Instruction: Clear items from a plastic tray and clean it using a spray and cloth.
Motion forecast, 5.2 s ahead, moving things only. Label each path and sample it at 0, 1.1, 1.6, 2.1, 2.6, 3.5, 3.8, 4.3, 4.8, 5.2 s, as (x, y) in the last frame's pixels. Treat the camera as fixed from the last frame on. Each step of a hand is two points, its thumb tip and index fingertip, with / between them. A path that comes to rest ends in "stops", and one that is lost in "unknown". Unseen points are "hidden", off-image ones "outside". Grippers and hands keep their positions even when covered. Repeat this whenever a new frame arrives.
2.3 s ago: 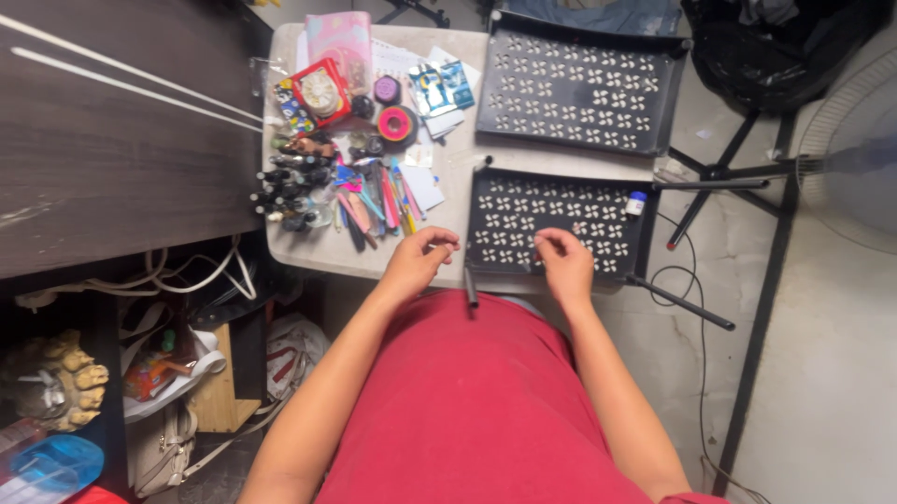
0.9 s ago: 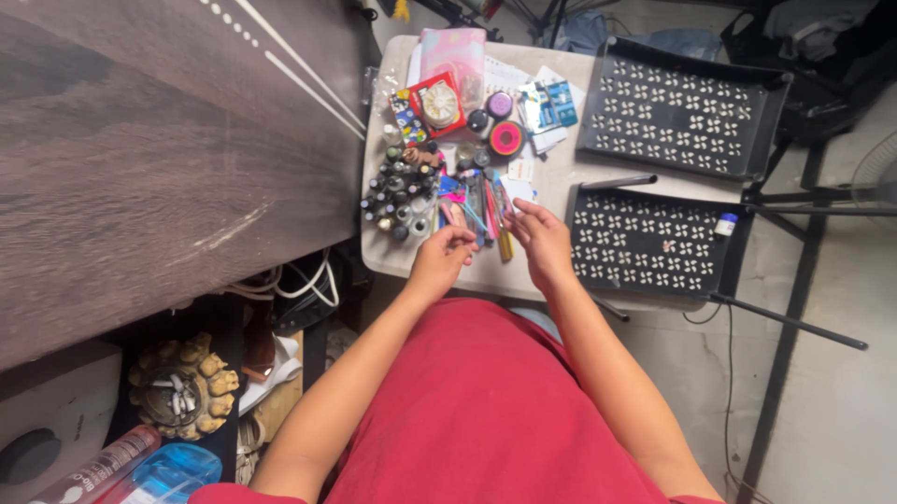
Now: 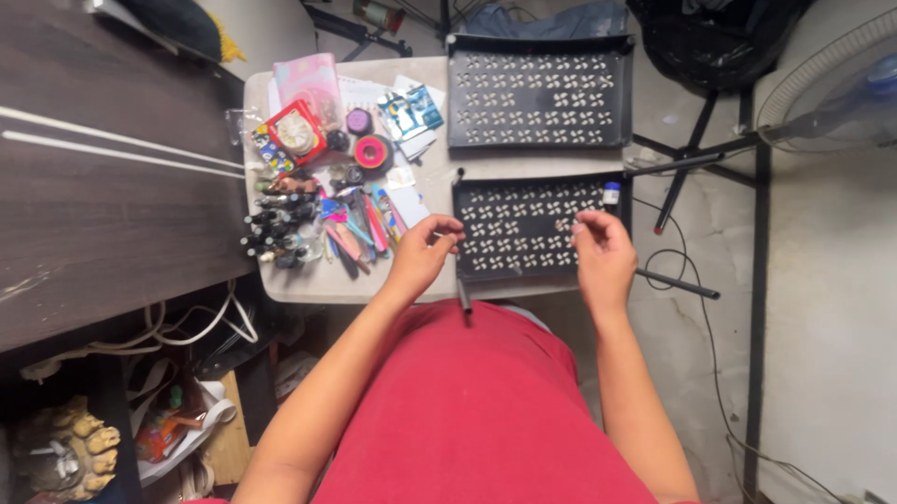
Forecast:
small white glue bottle with blue cap: (611, 193) (584, 193) (480, 240) (381, 252) (367, 214) (339, 219) stops
left hand: (452, 237)/(459, 227) (470, 240)/(475, 233) (473, 244)/(475, 221) (388, 262)/(383, 242) (370, 223)/(371, 210) (304, 278)/(306, 262) (250, 305)/(256, 286) (282, 325)/(282, 305) (205, 398)/(195, 380) outside
right hand: (578, 227)/(583, 215) (560, 219)/(574, 194) (491, 267)/(482, 251) (437, 287)/(430, 265) (402, 302)/(400, 282) (347, 302)/(347, 282) (330, 327)/(320, 298) (341, 342)/(329, 313) (276, 383)/(254, 356) (170, 471)/(141, 448)

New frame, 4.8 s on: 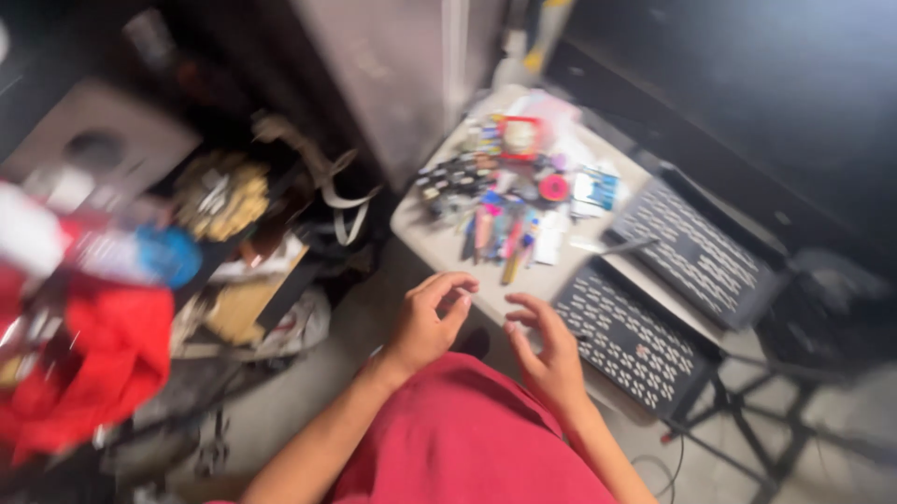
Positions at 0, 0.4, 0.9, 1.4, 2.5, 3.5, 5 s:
red and beige checked cloth: hidden outside outside outside (85, 383) (252, 341) (697, 382)
spray bottle with white head and red nozzle: (109, 252) (109, 252) (109, 252) (109, 252) (109, 252) (276, 259) (776, 470)
left hand: (466, 297)/(474, 281) (354, 336)/(353, 318) (226, 352)/(218, 329) (159, 332)/(71, 300) (161, 350)/(133, 317) (281, 317)/(275, 292) (645, 332)/(647, 309)
right hand: (509, 328)/(514, 299) (419, 324)/(416, 293) (268, 320)/(261, 297) (75, 261)/(46, 157) (247, 277)/(239, 265) (299, 283)/(310, 223) (735, 465)/(742, 442)

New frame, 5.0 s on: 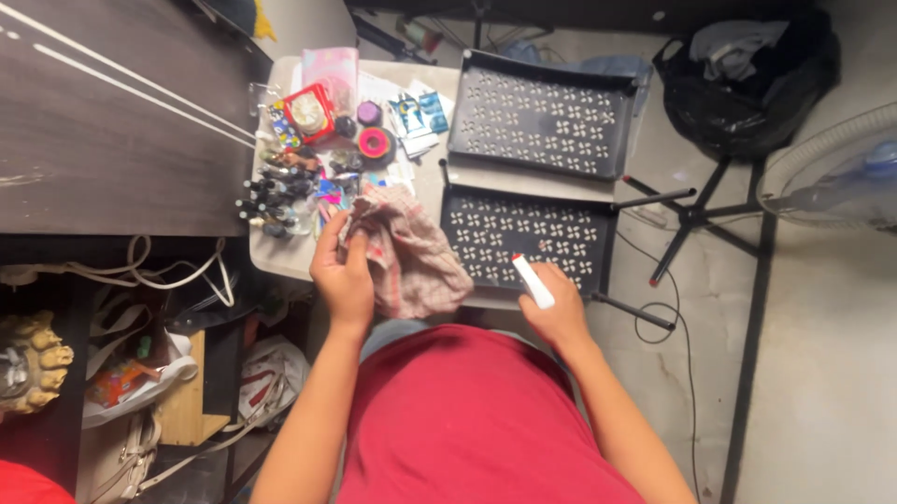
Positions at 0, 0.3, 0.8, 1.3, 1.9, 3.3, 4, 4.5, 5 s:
red and beige checked cloth: (406, 255) (406, 231) (429, 221) (434, 216) (448, 202) stops
spray bottle with white head and red nozzle: (535, 284) (536, 283) (524, 292) (518, 290) (530, 309) (557, 326) (565, 333) (565, 337) (578, 344)
left hand: (360, 234)/(349, 213) (378, 234)/(376, 215) (415, 244)/(422, 222) (428, 237)/(435, 213) (446, 268)/(454, 240) (455, 258)/(459, 245) stops
right hand: (527, 295)/(527, 271) (530, 295)/(526, 265) (518, 305)/(514, 288) (512, 304)/(512, 277) (524, 323)/(522, 296) (549, 336)/(543, 305) (557, 336)/(560, 312) (557, 338)/(560, 317) (576, 334)/(588, 313)

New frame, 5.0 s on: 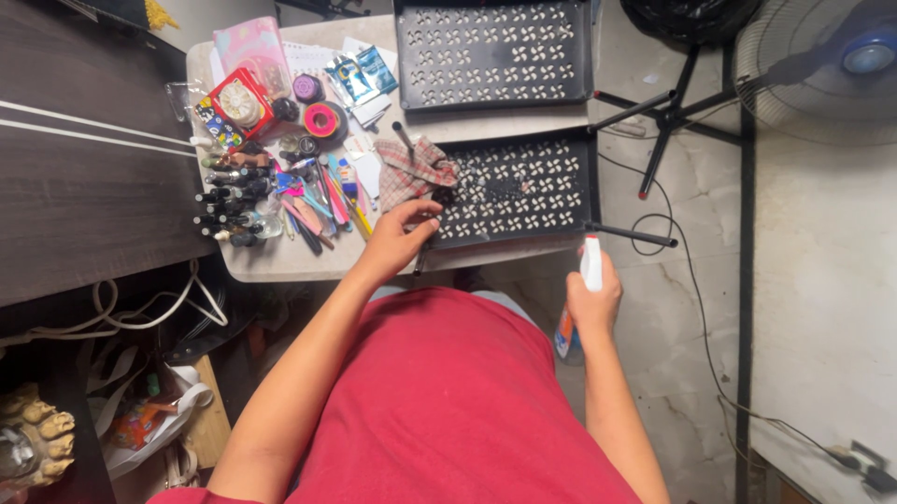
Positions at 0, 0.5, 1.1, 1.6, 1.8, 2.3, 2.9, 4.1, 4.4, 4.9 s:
spray bottle with white head and red nozzle: (583, 284) (552, 272) (549, 272) (547, 272) (543, 275) (544, 281) (530, 267) (569, 261) (585, 263) (550, 252)
left hand: (435, 224)/(438, 209) (434, 224)/(436, 208) (443, 222)/(446, 205) (448, 224)/(452, 208) (447, 224)/(451, 207) (446, 222)/(450, 206) (442, 224)/(445, 207) (439, 223)/(444, 207) (439, 223)/(442, 206) (424, 243)/(427, 228)
right hand: (579, 274)/(587, 250) (546, 285)/(538, 264) (548, 284)/(538, 266) (544, 287)/(530, 259) (542, 289)/(529, 269) (547, 298)/(529, 275) (532, 281)/(516, 259) (560, 269)/(558, 239) (580, 264)/(582, 227) (546, 252)/(562, 212)

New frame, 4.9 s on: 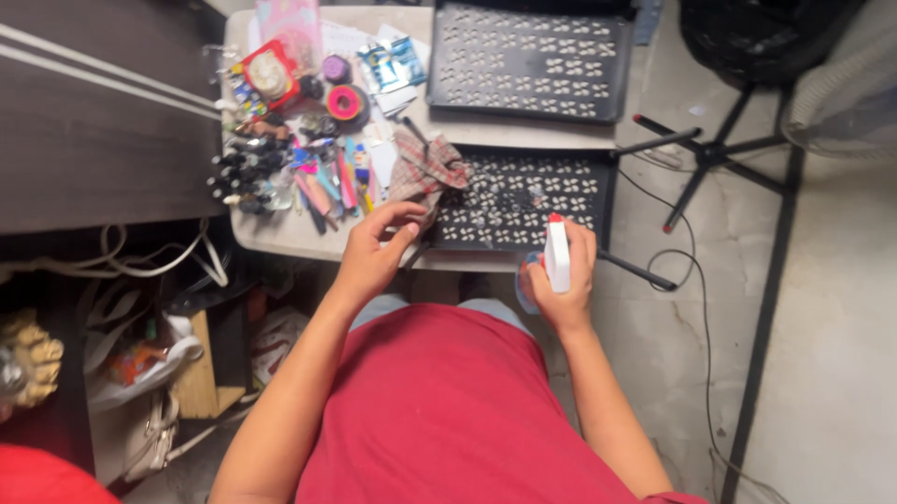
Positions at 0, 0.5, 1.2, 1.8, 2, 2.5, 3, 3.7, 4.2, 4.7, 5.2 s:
red and beige checked cloth: (426, 172) (426, 172) (426, 172) (426, 172) (426, 172) (426, 172) (426, 172) (426, 172) (426, 172) (409, 136) (444, 172)
spray bottle with white head and red nozzle: (551, 266) (542, 263) (316, 244) (7, 342) outside outside outside stops
left hand: (416, 228)/(422, 213) (332, 237)/(336, 222) (81, 318)/(80, 289) outside outside outside outside (29, 239)/(11, 220) (322, 200)/(332, 179) (390, 174)/(397, 173) (367, 140)/(391, 144)
right hand: (538, 262)/(561, 223) (480, 260)/(516, 244) (58, 325)/(52, 283) outside outside outside outside (3, 237)/outside (328, 189)/(327, 159) (424, 194)/(434, 160) (438, 168)/(425, 129)

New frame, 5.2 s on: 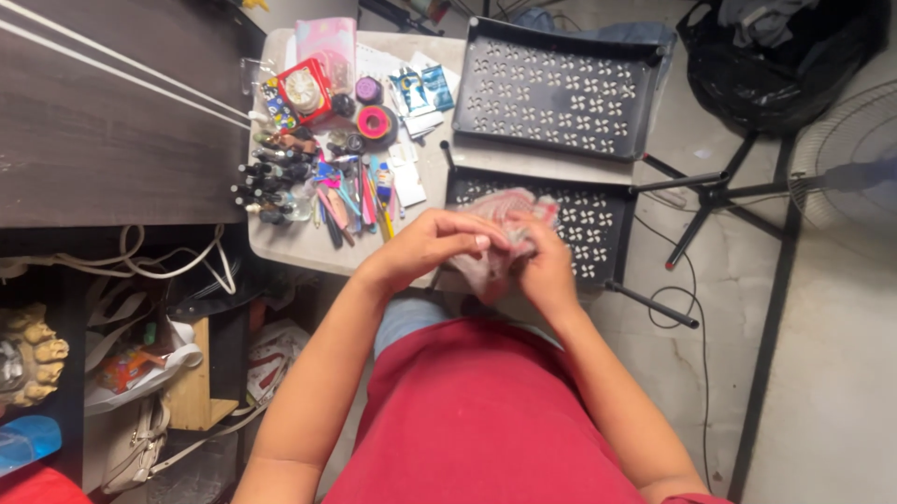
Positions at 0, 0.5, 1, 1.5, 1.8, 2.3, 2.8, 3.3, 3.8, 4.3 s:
red and beige checked cloth: (502, 238) (565, 184) (565, 203) (519, 208) (503, 217) (569, 214) (522, 219) (522, 244) (580, 220) (513, 224)
left hand: (484, 245)/(502, 248) (448, 215)/(436, 190) (446, 198)/(446, 176) (448, 202)/(448, 169) (453, 203)/(453, 181) (450, 208)/(455, 181) stops
right hand: (519, 252)/(512, 217) (595, 259)/(595, 226) (525, 247)/(564, 202) (474, 226)/(505, 194) (460, 242)/(461, 204) (534, 254)/(554, 218) (483, 241)/(508, 211) (491, 281)/(483, 252) (544, 257)/(595, 230) (461, 274)/(477, 209)

